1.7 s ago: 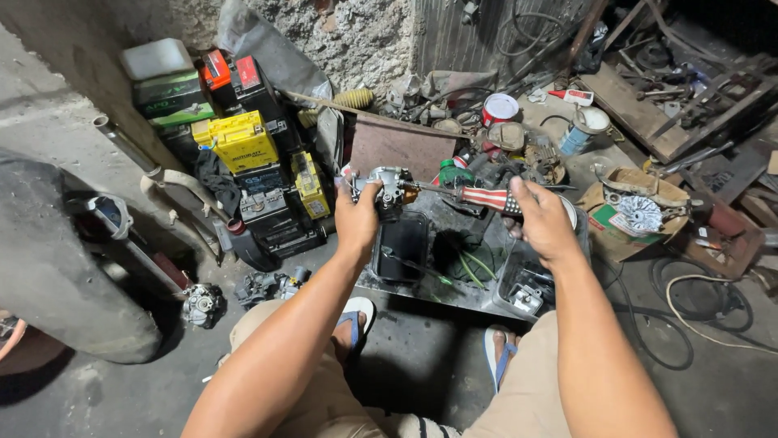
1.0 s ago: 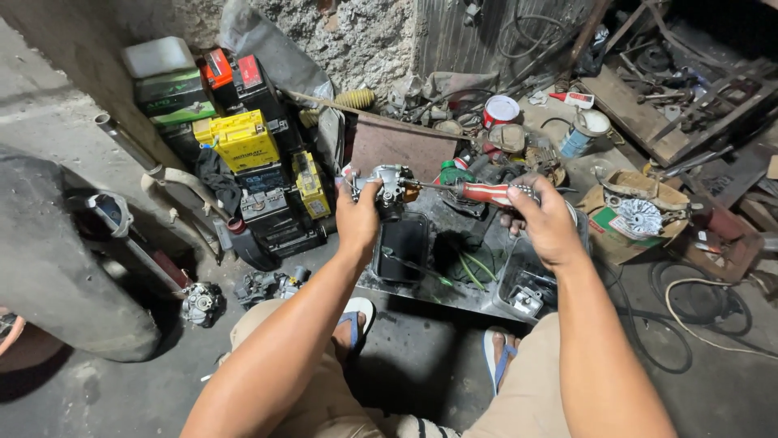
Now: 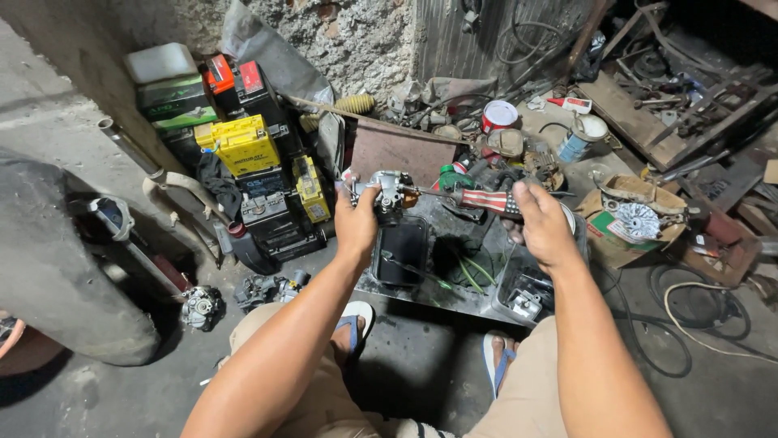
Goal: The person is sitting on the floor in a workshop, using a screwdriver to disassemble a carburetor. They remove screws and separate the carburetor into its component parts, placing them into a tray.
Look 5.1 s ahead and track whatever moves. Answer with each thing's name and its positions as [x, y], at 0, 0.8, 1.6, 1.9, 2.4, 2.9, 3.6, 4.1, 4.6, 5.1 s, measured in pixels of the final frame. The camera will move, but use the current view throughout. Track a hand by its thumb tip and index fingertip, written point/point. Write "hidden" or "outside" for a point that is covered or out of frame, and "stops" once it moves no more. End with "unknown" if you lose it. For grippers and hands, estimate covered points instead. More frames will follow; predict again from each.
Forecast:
right hand: [519, 184]/[507, 199] [509, 192]/[504, 200] [508, 198]/[510, 193] [515, 185]/[504, 199] [511, 196]/[506, 195] [513, 195]/[510, 191] [519, 192]/[513, 213] [520, 187]/[509, 207] [520, 186]/[507, 197] [508, 200]/[508, 194]

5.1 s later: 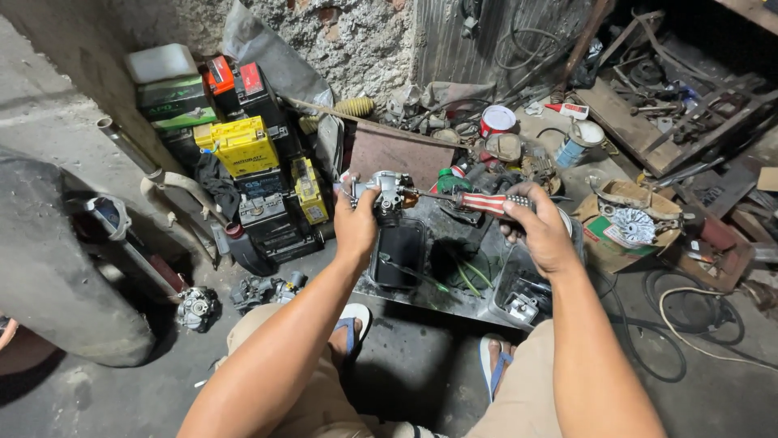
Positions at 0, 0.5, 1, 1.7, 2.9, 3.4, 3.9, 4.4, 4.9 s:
right hand: [506, 203]/[506, 197] [503, 202]/[506, 194] [505, 199]/[506, 198] [514, 193]/[508, 211] [518, 191]/[510, 215] [521, 190]/[512, 216] [517, 192]/[509, 206] [517, 195]/[512, 196] [509, 197]/[507, 198]

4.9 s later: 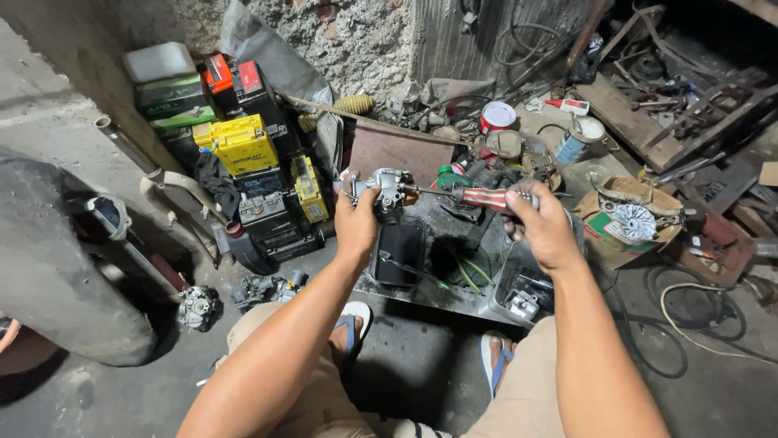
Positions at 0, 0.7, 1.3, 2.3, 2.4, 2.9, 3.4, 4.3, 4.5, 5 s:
right hand: [508, 194]/[507, 195] [518, 187]/[510, 198] [502, 202]/[504, 199] [507, 197]/[505, 202] [512, 190]/[508, 210] [517, 189]/[508, 209] [517, 188]/[509, 214] [520, 188]/[513, 210] [504, 198]/[504, 197] [509, 193]/[506, 203]

